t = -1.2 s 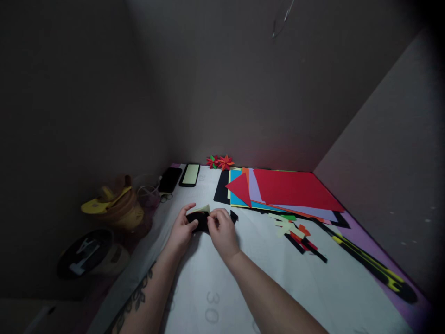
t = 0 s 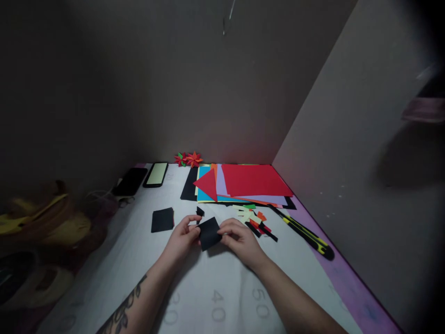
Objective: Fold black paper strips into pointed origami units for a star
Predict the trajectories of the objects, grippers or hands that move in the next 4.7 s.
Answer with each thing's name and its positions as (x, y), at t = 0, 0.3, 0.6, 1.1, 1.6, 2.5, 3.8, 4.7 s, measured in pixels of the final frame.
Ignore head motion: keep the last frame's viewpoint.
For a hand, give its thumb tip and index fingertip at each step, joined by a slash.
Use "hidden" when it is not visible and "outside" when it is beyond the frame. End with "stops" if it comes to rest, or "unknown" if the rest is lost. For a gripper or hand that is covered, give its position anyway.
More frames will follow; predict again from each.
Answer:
black origami paper square: (209, 234) (214, 234) (216, 233) (218, 236) (218, 238) (217, 239) (216, 234) (218, 236)
left hand: (205, 227)/(203, 220) (211, 232)/(208, 229) (216, 237)/(213, 228) (214, 239)/(212, 245) (214, 239)/(210, 249) (214, 238)/(210, 246) (210, 236)/(206, 243) (215, 240)/(210, 229)
right hand: (222, 236)/(218, 236) (225, 231)/(228, 237) (226, 229)/(228, 234) (223, 236)/(225, 241) (224, 235)/(226, 242) (222, 231)/(226, 237) (222, 234)/(231, 231) (224, 236)/(232, 234)

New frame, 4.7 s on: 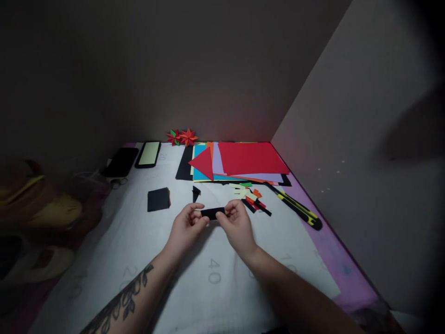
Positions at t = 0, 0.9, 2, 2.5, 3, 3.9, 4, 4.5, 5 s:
black origami paper square: (213, 213) (205, 208) (207, 215) (211, 212) (213, 213) (212, 213) (213, 214) (208, 218) (215, 229)
left hand: (209, 218)/(204, 207) (203, 214)/(194, 210) (210, 222)/(200, 214) (209, 223)/(200, 213) (208, 222)/(202, 214) (211, 227)/(203, 213) (211, 228)/(202, 213) (195, 222)/(199, 207) (209, 229)/(209, 211)
right hand: (218, 214)/(227, 211) (228, 202)/(241, 199) (213, 218)/(217, 223) (216, 212)/(221, 219) (216, 212)/(220, 219) (209, 218)/(216, 226) (215, 213)/(222, 221) (217, 214)/(218, 212) (217, 220)/(213, 218)

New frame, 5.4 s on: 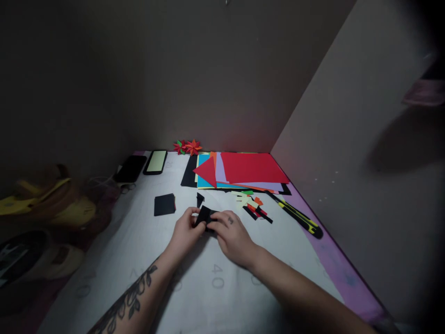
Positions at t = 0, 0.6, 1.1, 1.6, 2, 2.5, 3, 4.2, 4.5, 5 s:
left hand: (204, 223)/(202, 214) (201, 235)/(214, 231) (202, 241)/(214, 234) (205, 246)/(217, 233) (203, 246)/(215, 233) (203, 250)/(217, 236) (204, 249)/(216, 236) (204, 245)/(214, 236) (202, 246)/(213, 236) (192, 235)/(210, 223)
right hand: (219, 230)/(207, 227) (220, 227)/(217, 230) (219, 219)/(219, 223) (216, 219)/(218, 221) (219, 221)/(219, 225) (218, 222)/(220, 225) (217, 221)/(220, 225) (219, 220)/(218, 224) (217, 223)/(219, 219) (226, 232)/(212, 229)

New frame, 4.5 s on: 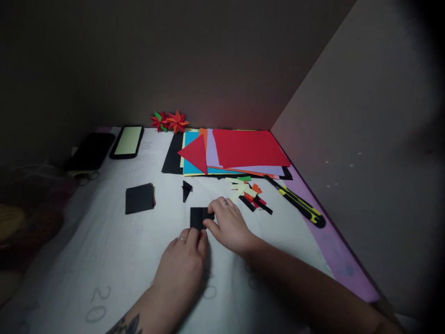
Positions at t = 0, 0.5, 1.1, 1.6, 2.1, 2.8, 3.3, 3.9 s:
left hand: (189, 251)/(203, 235) (176, 240)/(198, 221) (192, 232)/(196, 235) (185, 235)/(198, 230) (197, 226)/(194, 233) (193, 228)/(193, 233) stops
right hand: (208, 219)/(209, 215) (219, 231)/(201, 230) (214, 238)/(199, 235) (222, 231)/(204, 239) (222, 236)/(202, 242) (222, 238)/(202, 237) (221, 238)/(201, 237) (220, 242)/(203, 241)

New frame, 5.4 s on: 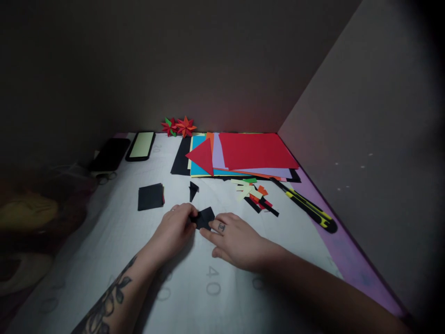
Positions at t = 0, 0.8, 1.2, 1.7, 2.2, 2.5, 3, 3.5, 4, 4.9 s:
black origami paper square: (204, 218) (204, 219) (203, 223) (215, 235) (212, 227) (215, 233) (214, 232) (212, 233) (213, 231) (216, 236)
left hand: (188, 225)/(196, 218) (186, 226)/(194, 221) (187, 223)/(195, 219) (210, 234)/(210, 231) (205, 227)/(204, 225) (203, 221)/(204, 219) (203, 221)/(203, 230) (207, 224)/(207, 229) (202, 223)/(203, 230) (207, 236)/(206, 246)
right hand: (210, 254)/(200, 231) (215, 240)/(217, 242) (220, 235)/(208, 232) (220, 233)/(213, 225) (214, 228)/(205, 224) (220, 232)/(205, 235) (217, 230)/(211, 226) (218, 226)/(219, 237) (218, 227)/(214, 228) (215, 224)/(219, 229)

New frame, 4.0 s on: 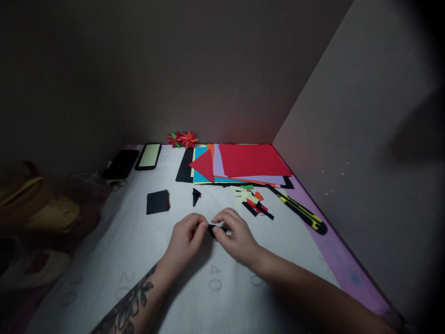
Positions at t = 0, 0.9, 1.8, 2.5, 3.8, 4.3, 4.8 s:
black origami paper square: (215, 230) (217, 235) (211, 231) (213, 231) (207, 212) (207, 215) (207, 222)
left hand: (206, 223)/(206, 230) (210, 236)/(209, 244) (207, 222)/(203, 229) (205, 220)/(208, 217) (201, 224)/(204, 234) (196, 224)/(206, 220) (203, 240)/(214, 236)
right hand: (219, 227)/(216, 228) (216, 224)/(220, 229) (221, 231)/(222, 237) (224, 227)/(213, 221) (219, 226)/(210, 218) (218, 222)/(206, 221) (217, 221)/(209, 222)

